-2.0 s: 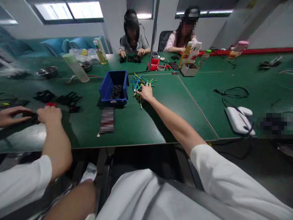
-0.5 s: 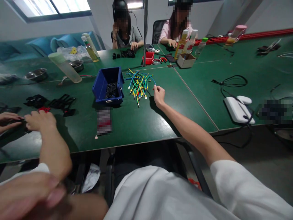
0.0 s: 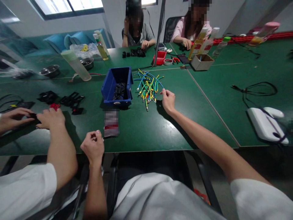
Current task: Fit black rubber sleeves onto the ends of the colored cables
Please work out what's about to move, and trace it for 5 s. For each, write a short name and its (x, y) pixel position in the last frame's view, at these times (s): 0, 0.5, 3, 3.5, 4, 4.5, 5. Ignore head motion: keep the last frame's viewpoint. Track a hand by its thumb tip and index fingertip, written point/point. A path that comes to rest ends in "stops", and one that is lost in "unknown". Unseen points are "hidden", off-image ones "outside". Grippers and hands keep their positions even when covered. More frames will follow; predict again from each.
blue cable with ring terminal: (152, 76) (152, 73) (156, 73) (157, 75) (157, 74) (158, 74) (158, 76)
left hand: (97, 132)/(97, 135) (101, 131)/(101, 131) unknown

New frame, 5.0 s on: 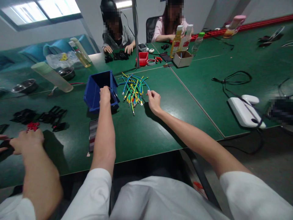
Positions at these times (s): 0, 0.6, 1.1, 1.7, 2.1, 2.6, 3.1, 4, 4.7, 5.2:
blue cable with ring terminal: (140, 79) (140, 80) (141, 80) (149, 81) (151, 83) (153, 84) (155, 89) stops
black rubber sleeve: hidden hidden (103, 89) (109, 99) (124, 104) (130, 108) (132, 110) (131, 109) (132, 109) (137, 107)
left hand: (110, 91)/(111, 90) (109, 92)/(110, 90) (102, 90)/(101, 87) (111, 99)/(110, 96) (126, 104)/(126, 102) (132, 108)/(134, 107) (135, 110)/(135, 108) (135, 109)/(136, 109) (135, 110)/(137, 109) (137, 109)/(137, 107)
right hand: (149, 90)/(147, 96) (149, 91)/(147, 96) (150, 90)/(147, 96) (154, 93)/(151, 96) (155, 94)/(152, 95) (147, 94)/(148, 95) (144, 98)/(148, 97) (144, 98)/(149, 96) (143, 99)/(149, 97) (142, 100)/(149, 97)

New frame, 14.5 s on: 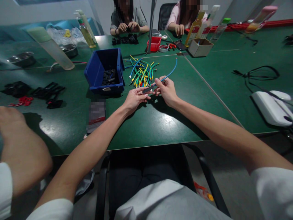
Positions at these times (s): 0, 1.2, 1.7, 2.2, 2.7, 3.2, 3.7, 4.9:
blue cable with ring terminal: (170, 73) (174, 71) (174, 70) (173, 69) (171, 70) (169, 73) (166, 75) (161, 82)
left hand: (149, 96)/(150, 89) (148, 95)/(155, 96) (151, 94)/(154, 98) (152, 95)/(153, 101) (153, 96)/(155, 101) (152, 96)/(153, 101) (150, 97)/(150, 104) (148, 96)/(146, 102)
right hand: (156, 78)/(159, 82) (156, 78)/(159, 79) (155, 80)/(158, 81) (154, 80)/(158, 82) (154, 80)/(157, 83) (154, 79)/(156, 85) (152, 81)/(156, 91) (147, 88)/(149, 98)

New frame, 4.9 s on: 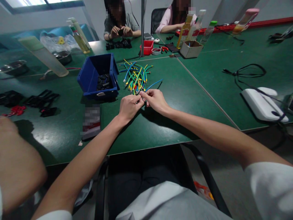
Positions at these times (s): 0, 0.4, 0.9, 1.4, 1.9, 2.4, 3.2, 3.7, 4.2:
blue cable with ring terminal: (153, 85) (153, 78) (151, 68) (149, 65) (157, 63) (171, 61) (176, 68) (176, 69) (173, 70)
black rubber sleeve: (143, 98) (144, 94) (144, 91) (148, 93) (161, 83) (172, 76) (177, 78) (177, 78) (175, 79)
left hand: (142, 100)/(140, 105) (144, 99)/(145, 95) (142, 97)/(144, 91) (142, 99)/(145, 95) (132, 93)/(134, 89) (119, 89)/(111, 79) (119, 89)/(113, 88) stops
right hand: (139, 92)/(143, 100) (142, 90)/(144, 97) (144, 87)/(144, 91) (147, 90)/(148, 93) (160, 82)/(160, 82) (171, 74)/(171, 76) (176, 77)/(177, 79) stops

